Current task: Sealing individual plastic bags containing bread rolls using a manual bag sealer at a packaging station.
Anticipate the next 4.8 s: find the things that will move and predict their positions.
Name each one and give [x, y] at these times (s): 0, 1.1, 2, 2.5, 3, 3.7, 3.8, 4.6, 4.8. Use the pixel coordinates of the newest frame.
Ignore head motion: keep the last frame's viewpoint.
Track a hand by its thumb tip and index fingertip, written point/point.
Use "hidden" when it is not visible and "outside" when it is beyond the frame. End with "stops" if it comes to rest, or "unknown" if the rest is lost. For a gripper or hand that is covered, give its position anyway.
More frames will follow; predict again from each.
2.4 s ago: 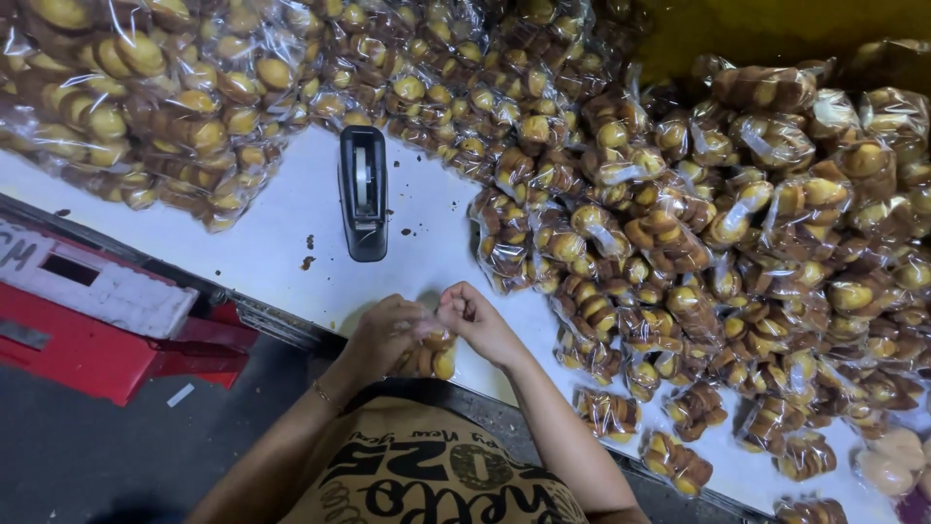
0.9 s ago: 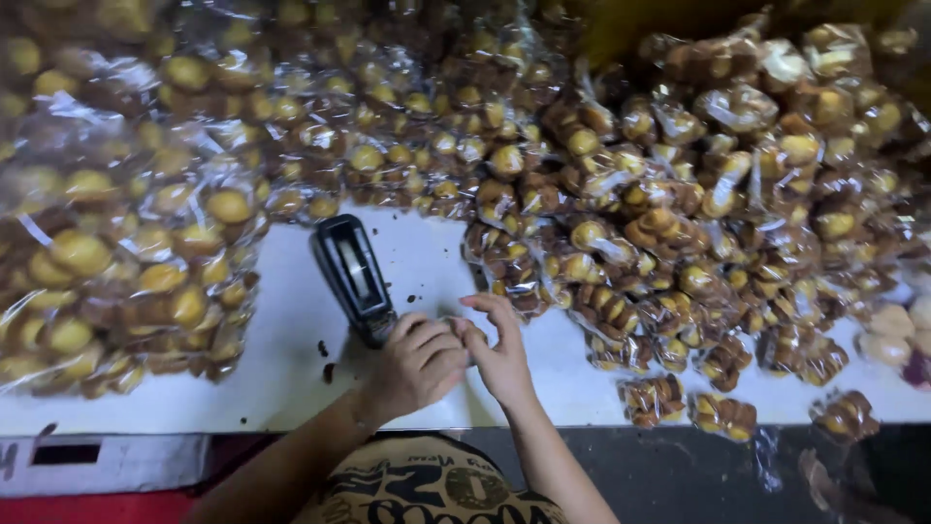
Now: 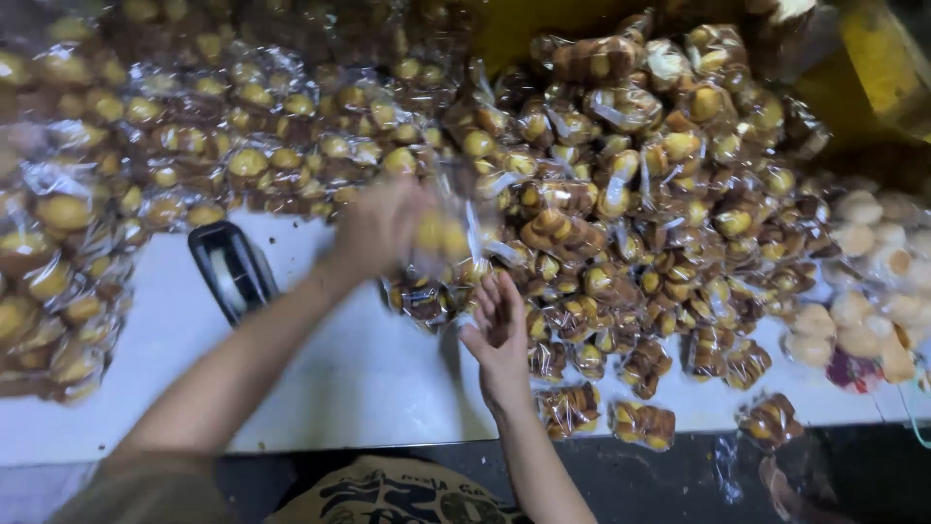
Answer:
clear bag of bread rolls: [441, 233] [344, 426] [268, 405] [325, 365] [581, 167] hidden hidden hidden hidden
clear bag of bread rolls: hidden hidden hidden hidden hidden [423, 254] [433, 309] [382, 440] [387, 438]
left hand: [422, 203]/[420, 209] [351, 405]/[345, 388] [249, 376]/[225, 399] [318, 354]/[289, 383] [360, 67]/[327, 86] [401, 231]/[398, 229] [412, 280]/[408, 276] [379, 384]/[386, 408] [390, 437]/[385, 425]
right hand: [454, 328]/[501, 276] [348, 410]/[353, 381] [249, 354]/[262, 357] [351, 348]/[362, 317] [509, 297]/[560, 252] [450, 329]/[491, 260] [435, 340]/[455, 290] [396, 429]/[397, 428] [407, 406]/[387, 388]

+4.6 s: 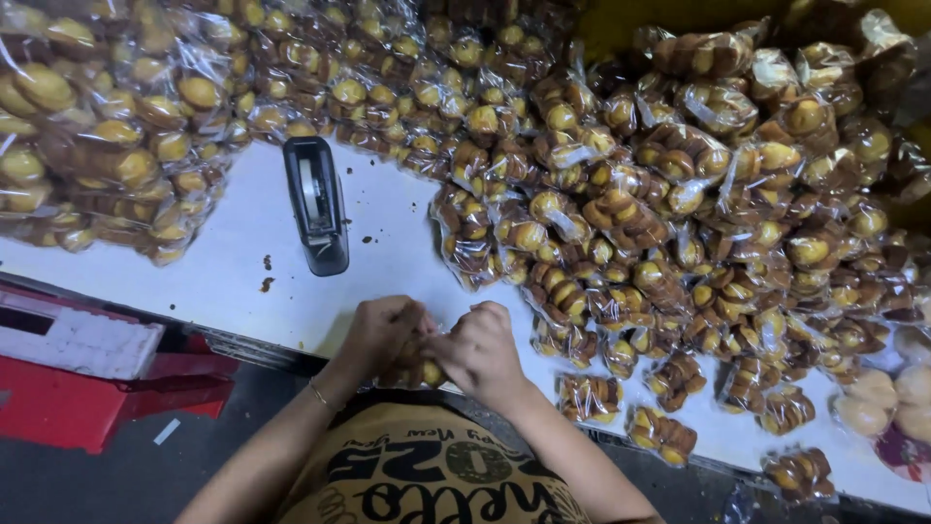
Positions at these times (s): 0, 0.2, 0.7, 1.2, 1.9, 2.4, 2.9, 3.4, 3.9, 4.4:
clear bag of bread rolls: [415, 362] [419, 365] [395, 327] [378, 304] [331, 281] [451, 330] [518, 329] stops
clear bag of bread rolls: hidden hidden hidden hidden hidden hidden [441, 244] [431, 349] [425, 373] [422, 375]
left hand: [427, 305]/[428, 329] [425, 356]/[422, 346] [397, 326]/[396, 298] [362, 288]/[347, 299] [305, 233]/[288, 243] outside/[350, 1] [425, 216]/[426, 213] [436, 320]/[432, 327] [441, 343]/[435, 338] [433, 367]/[429, 359]
right hand: [434, 347]/[434, 349] [446, 334]/[432, 313] [402, 324]/[397, 311] [369, 277]/[389, 277] [315, 251]/[318, 247] [447, 310]/[466, 299] [424, 261]/[471, 223] [456, 327]/[454, 288] [426, 370]/[423, 363] [422, 348]/[425, 321]

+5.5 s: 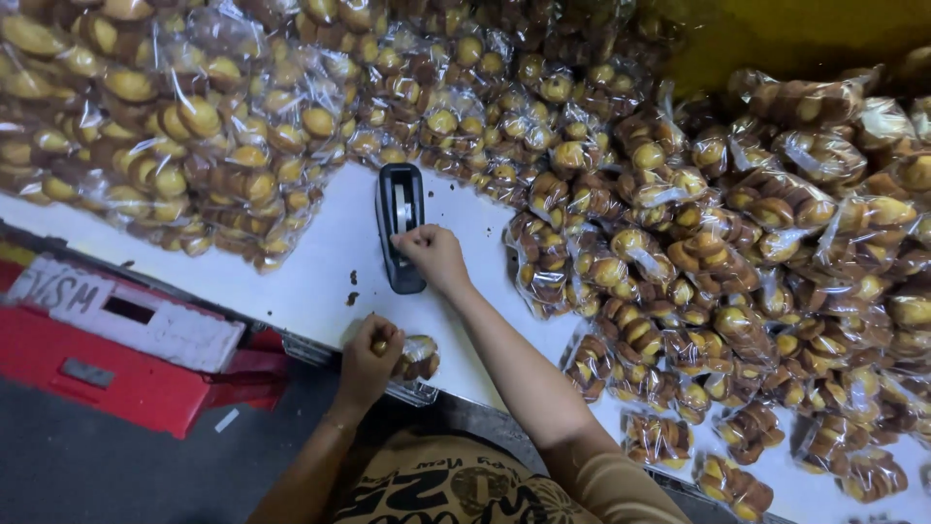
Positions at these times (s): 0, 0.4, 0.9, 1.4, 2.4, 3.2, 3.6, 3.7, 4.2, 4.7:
clear bag of bread rolls: [413, 358] [419, 321] [526, 360] [606, 346] stops
clear bag of bread rolls: hidden hidden hidden [538, 135] [506, 392] [471, 343] [415, 342] [409, 335] [494, 305] [774, 315]
left hand: [398, 331]/[386, 339] [405, 280]/[401, 272] [524, 221]/[526, 190] [541, 107]/[531, 118] [528, 382]/[527, 382] [464, 329]/[448, 338] [403, 313]/[384, 327] [396, 302]/[377, 316] [509, 256]/[499, 248] [518, 155]/[514, 155]
right hand: [395, 238]/[402, 244] [423, 298]/[421, 309] [521, 354]/[544, 330] [587, 347]/[587, 341] [528, 361]/[530, 329] [476, 325]/[491, 328] [400, 254]/[406, 257] [423, 274]/[431, 278] [514, 282]/[528, 274] [742, 308]/[787, 325]

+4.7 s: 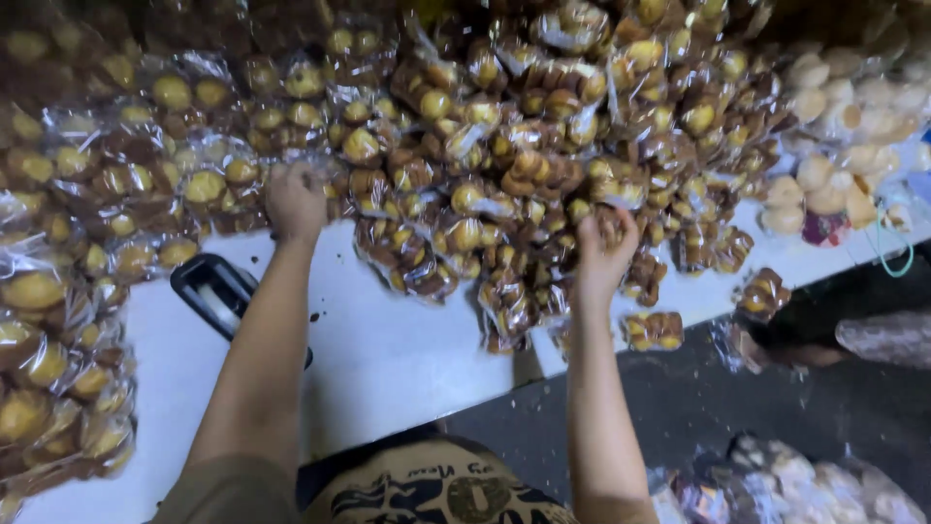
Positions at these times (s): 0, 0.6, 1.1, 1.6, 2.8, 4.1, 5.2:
clear bag of bread rolls: [313, 185] [438, 394] [435, 408] [395, 378] [351, 343] [618, 177] [618, 177]
clear bag of bread rolls: hidden hidden hidden hidden hidden [465, 379] [420, 410]
left hand: [313, 173]/[308, 177] [433, 347]/[431, 353] [443, 397]/[443, 389] [394, 383]/[384, 382] [328, 340]/[322, 358] [448, 425]/[437, 405] [414, 398]/[407, 396]
right hand: [582, 217]/[621, 208] [439, 388]/[437, 380] [417, 377]/[417, 357] [398, 380]/[393, 379] [338, 324]/[346, 311] [502, 354]/[535, 328] [416, 375]/[399, 369]

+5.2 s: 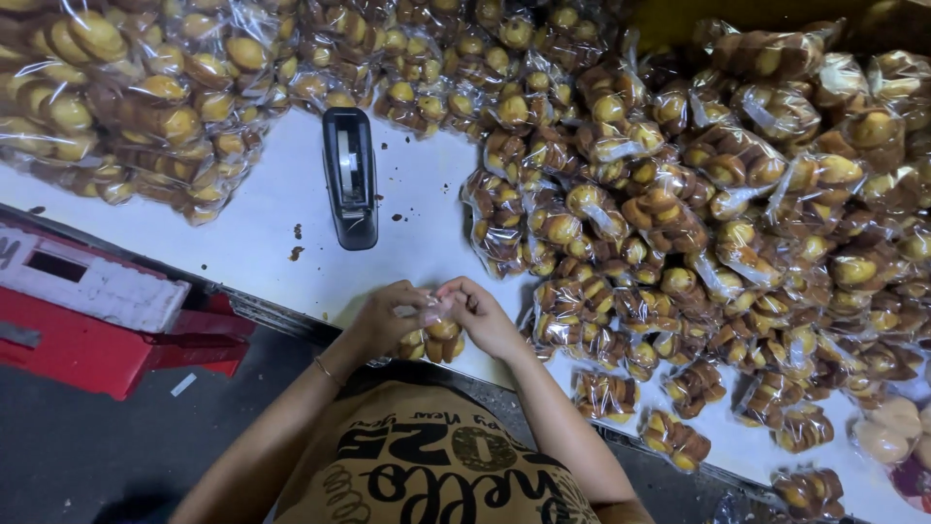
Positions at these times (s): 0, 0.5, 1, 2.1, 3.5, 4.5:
clear bag of bread rolls: [433, 333] [410, 299] [357, 296] [698, 212] [687, 200] [687, 200]
clear bag of bread rolls: hidden hidden hidden [450, 120] [417, 294] [367, 272]
left hand: [435, 322]/[431, 316] [401, 288]/[391, 291] [331, 258]/[315, 269] [439, 107]/[435, 114] [418, 297]/[417, 284] [355, 226]/[344, 226]
right hand: [449, 304]/[439, 290] [418, 282]/[418, 289] [344, 215]/[349, 220] [670, 233]/[692, 234] [437, 292]/[425, 285] [369, 236]/[368, 237]

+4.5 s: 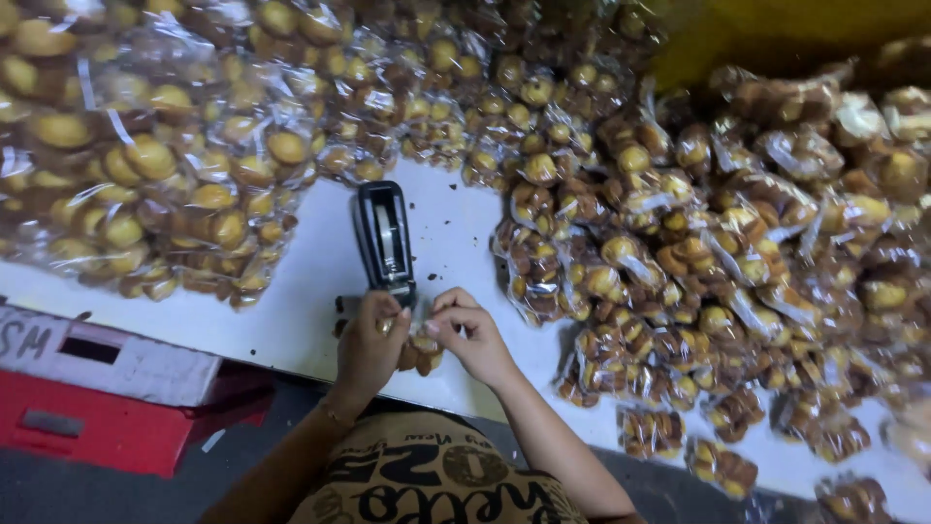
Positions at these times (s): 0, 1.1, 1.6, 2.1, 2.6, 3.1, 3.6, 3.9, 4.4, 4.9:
clear bag of bread rolls: [416, 348] [531, 371] stops
clear bag of bread rolls: hidden [542, 298] [487, 419] [453, 393] [446, 377] [450, 384] [418, 376] [397, 363] [449, 315] [446, 306]
left hand: [408, 314]/[396, 313] [515, 254]/[509, 260] [494, 405]/[483, 392] [460, 378]/[453, 364] [448, 377]/[437, 357] [452, 390]/[440, 386] [400, 355]/[381, 370] [380, 341]/[365, 347] [447, 290]/[439, 287] [424, 140]/[427, 135]
right hand: [427, 327]/[426, 328] [537, 331]/[569, 282] [501, 390]/[487, 382] [465, 386]/[461, 384] [456, 372]/[462, 368] [459, 382]/[460, 378] [399, 280]/[407, 274] [401, 307]/[408, 313] [465, 301]/[474, 298] [463, 282]/[487, 255]

